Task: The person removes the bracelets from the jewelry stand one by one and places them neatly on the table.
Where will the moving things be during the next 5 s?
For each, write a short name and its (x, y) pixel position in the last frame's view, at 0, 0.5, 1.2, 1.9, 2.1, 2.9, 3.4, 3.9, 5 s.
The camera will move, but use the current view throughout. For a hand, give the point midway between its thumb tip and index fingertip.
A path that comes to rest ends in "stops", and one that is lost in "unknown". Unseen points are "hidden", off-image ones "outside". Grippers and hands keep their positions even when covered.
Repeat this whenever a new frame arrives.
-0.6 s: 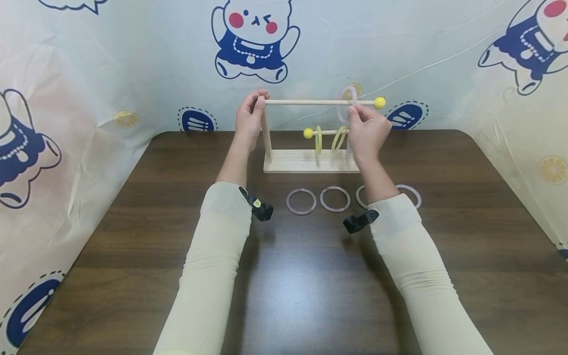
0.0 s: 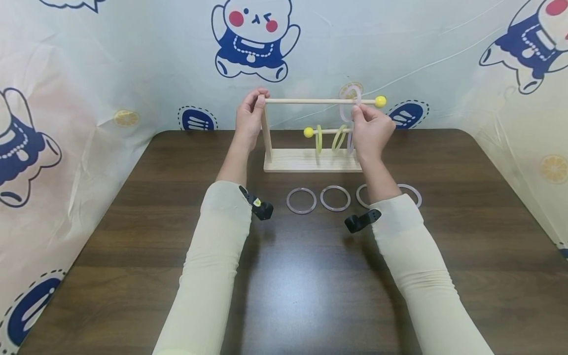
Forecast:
translucent pale pink bracelet: (351, 105) (353, 104) (358, 107) (362, 108) (364, 107) (373, 104) (378, 105) (382, 108) (390, 113)
right hand: (348, 104) (351, 104) (355, 106) (360, 107) (361, 106) (372, 103) (376, 103) (380, 106) (388, 113)

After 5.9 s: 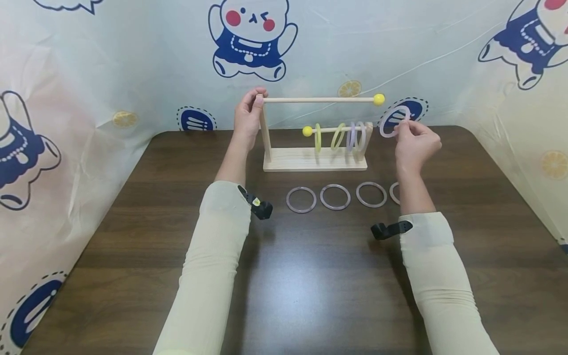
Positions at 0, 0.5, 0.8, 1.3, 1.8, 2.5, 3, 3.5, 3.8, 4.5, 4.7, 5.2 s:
translucent pale pink bracelet: (394, 121) (392, 131) (393, 136) (399, 143) (406, 153) (417, 167) (429, 178) (435, 186) (438, 187) (441, 191) stops
right hand: (394, 119) (396, 128) (398, 134) (404, 141) (411, 151) (425, 164) (438, 174) (445, 182) (448, 184) (450, 190) stops

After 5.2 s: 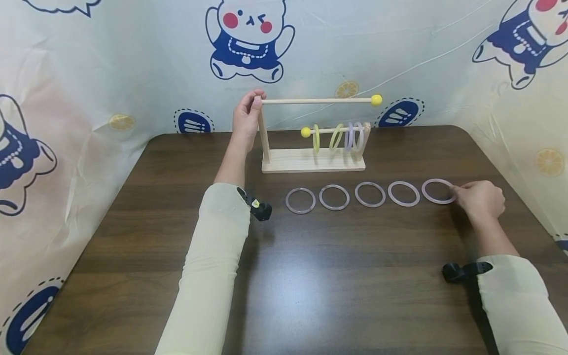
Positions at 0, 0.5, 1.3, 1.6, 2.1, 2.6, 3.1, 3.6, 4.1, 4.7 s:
right hand: (450, 190) (448, 192) (448, 189) (450, 175) (430, 153) (409, 135) (383, 127) (361, 126) (340, 130) (326, 133)

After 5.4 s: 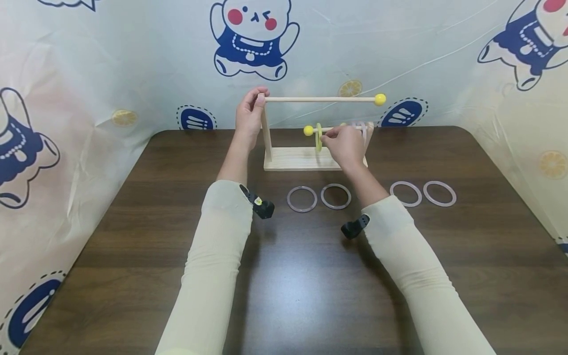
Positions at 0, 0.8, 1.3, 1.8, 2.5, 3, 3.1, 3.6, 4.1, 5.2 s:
yellow bracelet: (319, 138) (319, 138) (319, 135) (316, 134) (311, 134) (308, 135) (307, 136) (305, 139) (303, 141) (300, 156)
right hand: (315, 136) (310, 138) (313, 135) (313, 136) (311, 135) (310, 137) (310, 138) (309, 142) (307, 145) (304, 156)

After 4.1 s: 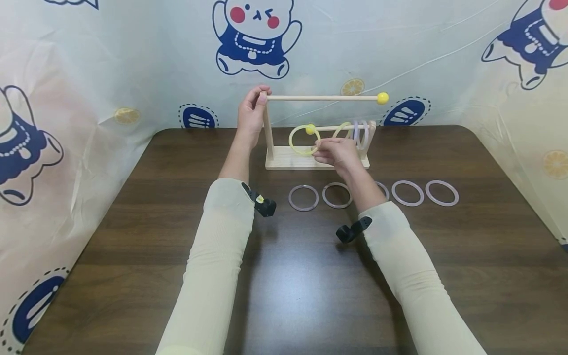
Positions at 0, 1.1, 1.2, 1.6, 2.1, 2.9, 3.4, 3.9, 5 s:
yellow bracelet: (304, 140) (301, 155) (301, 157) (301, 163) (301, 175) (300, 195) (299, 206) (302, 216) (305, 230)
right hand: (309, 143) (306, 155) (306, 156) (306, 161) (305, 172) (303, 189) (303, 198) (305, 206) (305, 219)

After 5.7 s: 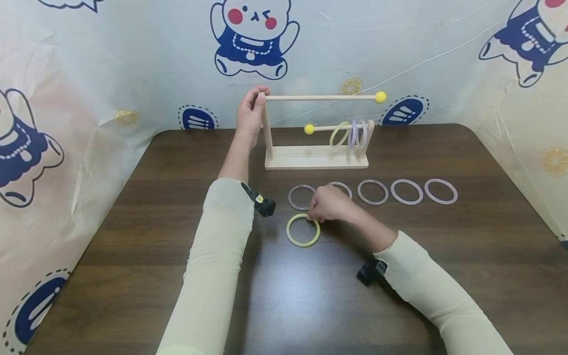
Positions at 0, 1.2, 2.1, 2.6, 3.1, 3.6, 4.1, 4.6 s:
right hand: (302, 220) (304, 191) (323, 136) stops

